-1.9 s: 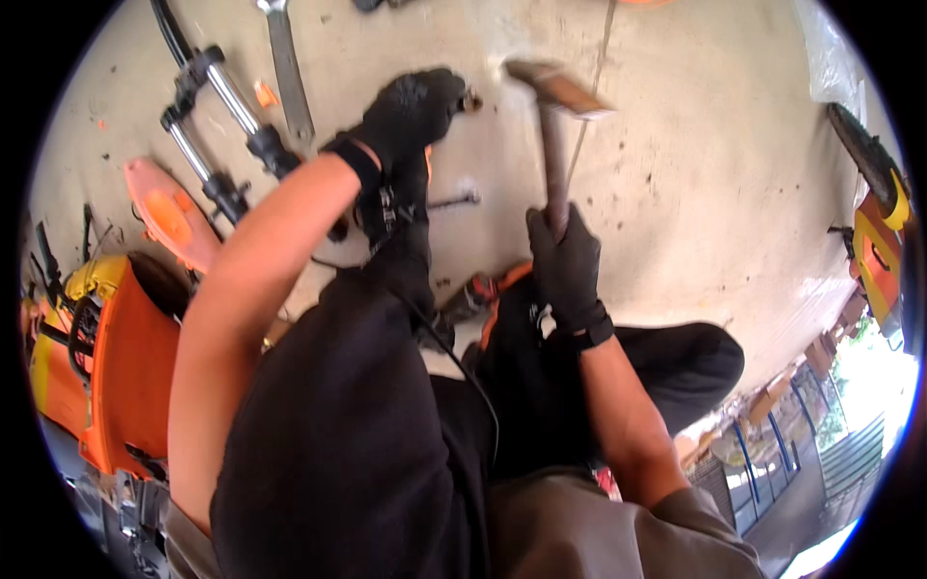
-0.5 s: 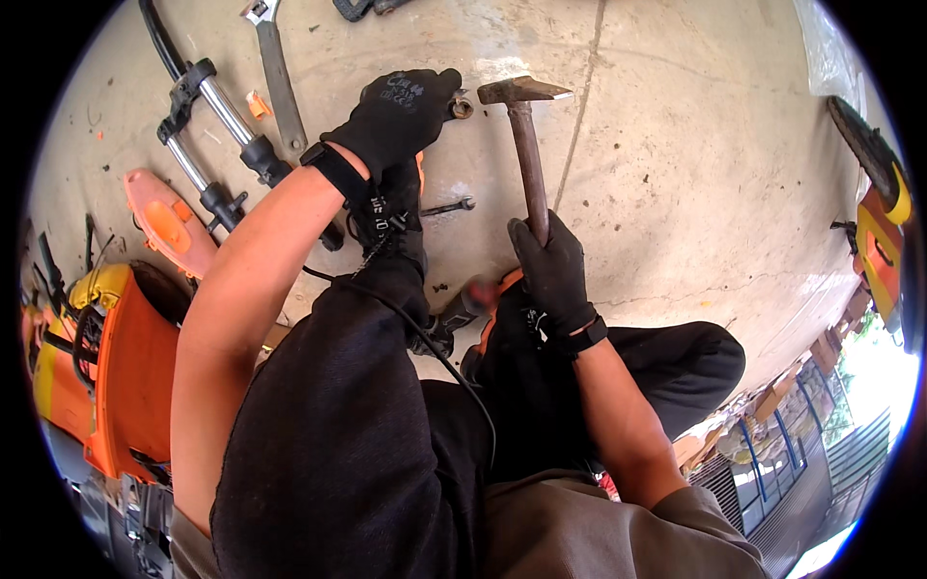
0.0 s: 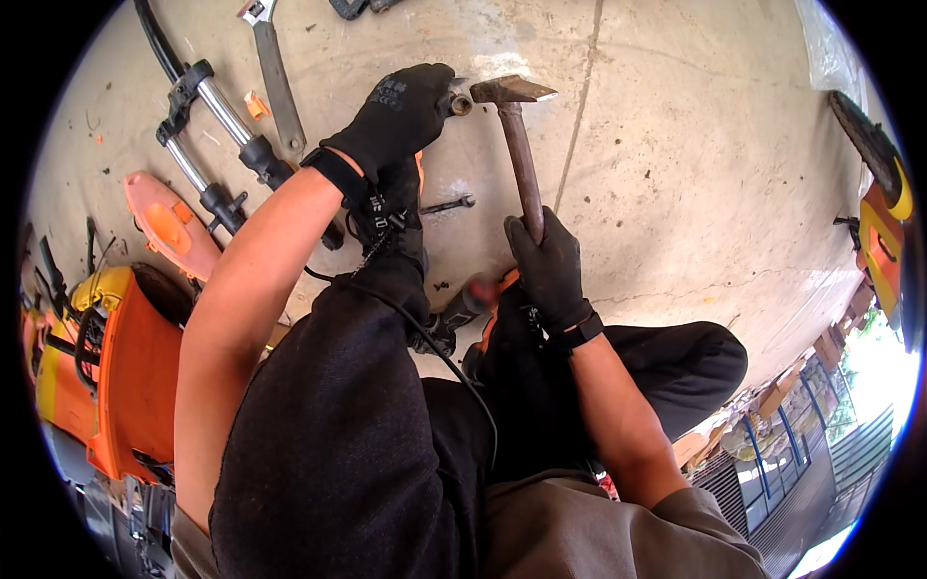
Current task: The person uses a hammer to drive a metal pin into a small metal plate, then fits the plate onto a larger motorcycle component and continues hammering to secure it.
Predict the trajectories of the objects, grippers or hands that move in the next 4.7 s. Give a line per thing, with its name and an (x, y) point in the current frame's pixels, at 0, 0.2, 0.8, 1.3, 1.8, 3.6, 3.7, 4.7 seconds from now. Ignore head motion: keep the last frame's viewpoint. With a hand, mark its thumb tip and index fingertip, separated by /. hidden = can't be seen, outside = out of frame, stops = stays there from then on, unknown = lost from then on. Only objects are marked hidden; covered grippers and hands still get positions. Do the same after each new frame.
hammer: (519, 149) (516, 150) (507, 150) (564, 145) (552, 146) (549, 150) (526, 151) (491, 213)
left hand: (439, 97)/(444, 90) (443, 99)/(446, 91) (444, 102)/(447, 99) (447, 100)/(450, 96) (451, 95)/(453, 81) (448, 101)/(451, 94) (448, 100)/(451, 94) (397, 64)/(460, 68)
right hand: (512, 222)/(524, 237) (511, 220)/(523, 236) (512, 213)/(524, 227) (532, 214)/(542, 227) (538, 217)/(544, 233) (522, 216)/(534, 228) (522, 215)/(534, 226) (485, 129)/(497, 60)

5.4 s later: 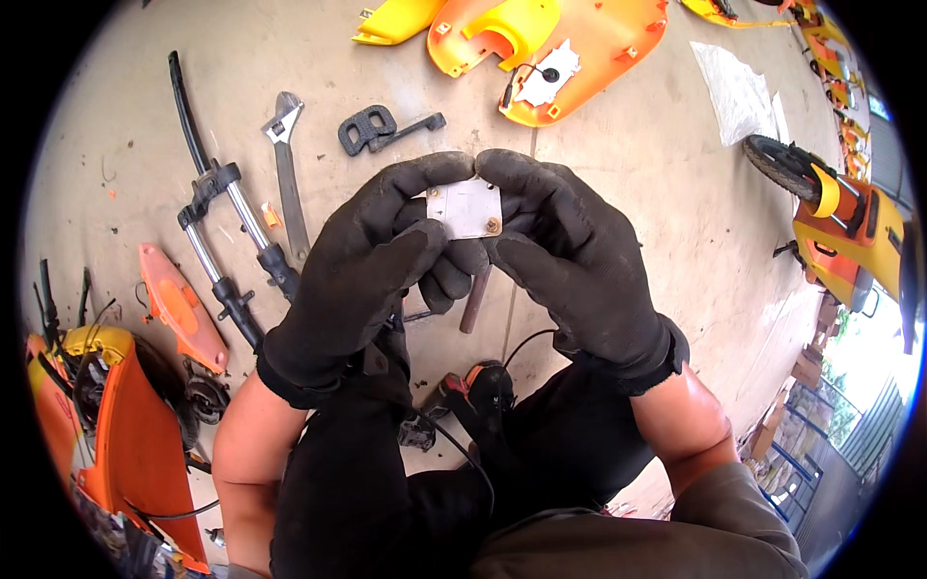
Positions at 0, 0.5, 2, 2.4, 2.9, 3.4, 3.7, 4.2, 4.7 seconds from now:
small metal plate: (463, 208) (472, 204) (470, 233) (476, 236) (484, 243) (491, 229) (496, 240) stops
left hand: (436, 224)/(463, 174) (448, 218)/(465, 169) (445, 239)/(462, 219) (449, 244)/(466, 214) (463, 253)/(484, 224) (474, 258)/(492, 208) (463, 255)/(486, 201) (482, 267)/(488, 209) (476, 265)/(484, 210)
right hand: (497, 246)/(492, 173) (506, 242)/(494, 165) (512, 257)/(507, 220) (506, 262)/(508, 219) (523, 261)/(520, 218) (517, 248)/(521, 208) (509, 247)/(507, 239) (514, 243)/(523, 228) (513, 243)/(513, 239)

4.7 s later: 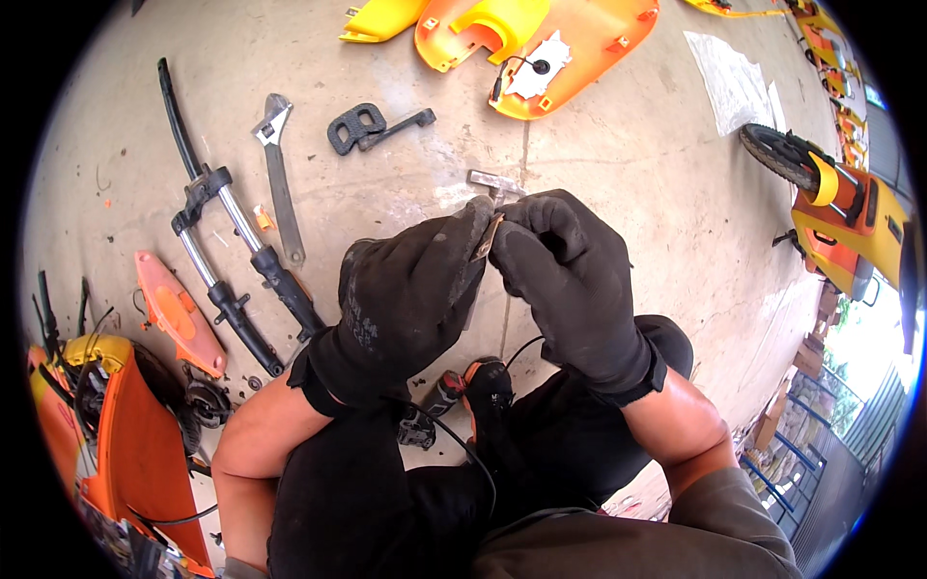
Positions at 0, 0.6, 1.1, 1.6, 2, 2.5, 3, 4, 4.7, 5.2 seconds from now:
small metal plate: (488, 237) (485, 235) (480, 237) (481, 238) (468, 217) (475, 233) (475, 240) (481, 234) (489, 242) (494, 234)
left hand: (467, 263)/(472, 207) (476, 262)/(475, 196) (470, 264)/(477, 194) (473, 262)/(481, 193) (465, 253)/(462, 205) (466, 240)/(488, 238) (463, 225)/(483, 230) (473, 241)/(495, 230) (464, 252)/(476, 215) (480, 259)/(484, 206)
right hand: (502, 240)/(502, 235) (500, 251)/(511, 228) (497, 253)/(512, 226) (498, 248)/(509, 229) (498, 254)/(507, 222) (509, 260)/(499, 222) (504, 264)/(498, 222) (522, 252)/(511, 212) stops

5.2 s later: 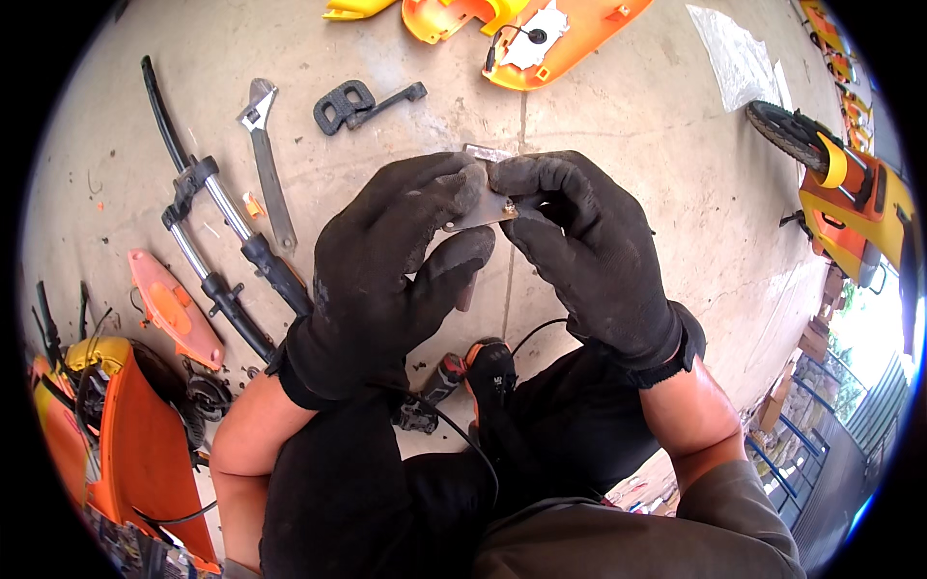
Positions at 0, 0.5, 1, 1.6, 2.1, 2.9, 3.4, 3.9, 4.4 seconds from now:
small metal plate: (484, 210) (479, 214) (481, 214) (478, 214) (471, 205) (480, 220) (371, 191) (410, 208) (411, 210)
left hand: (469, 238)/(471, 179) (473, 239)/(469, 180) (465, 237)/(473, 176) (461, 230)/(461, 181) (473, 231)/(461, 161) (470, 244)/(465, 227) (367, 205)/(370, 196) (404, 211)/(403, 209) (397, 213)/(400, 212)
right hand: (517, 227)/(505, 184) (513, 226)/(504, 182) (522, 225)/(506, 186) (516, 236)/(497, 191) (519, 235)/(501, 183) (504, 234)/(490, 196) (471, 228)/(477, 217) (450, 233)/(457, 244) (434, 224)/(436, 216)

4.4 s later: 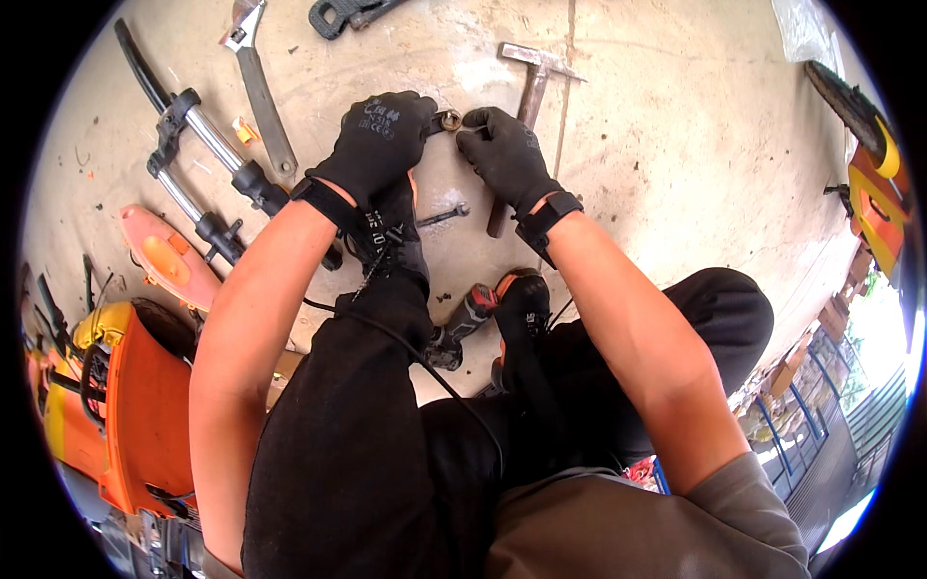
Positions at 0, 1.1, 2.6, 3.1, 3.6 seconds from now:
small metal plate: (435, 119) (402, 107) (446, 111) (441, 111) (435, 110)
left hand: (418, 123)/(421, 122) (396, 114)/(391, 99) (437, 123)/(427, 113) (427, 109)/(409, 99) (420, 113)/(411, 102)
right hand: (462, 135)/(465, 126) (469, 94)/(461, 92) (460, 113)/(462, 106) (456, 111)/(459, 109) (452, 117)/(459, 114)

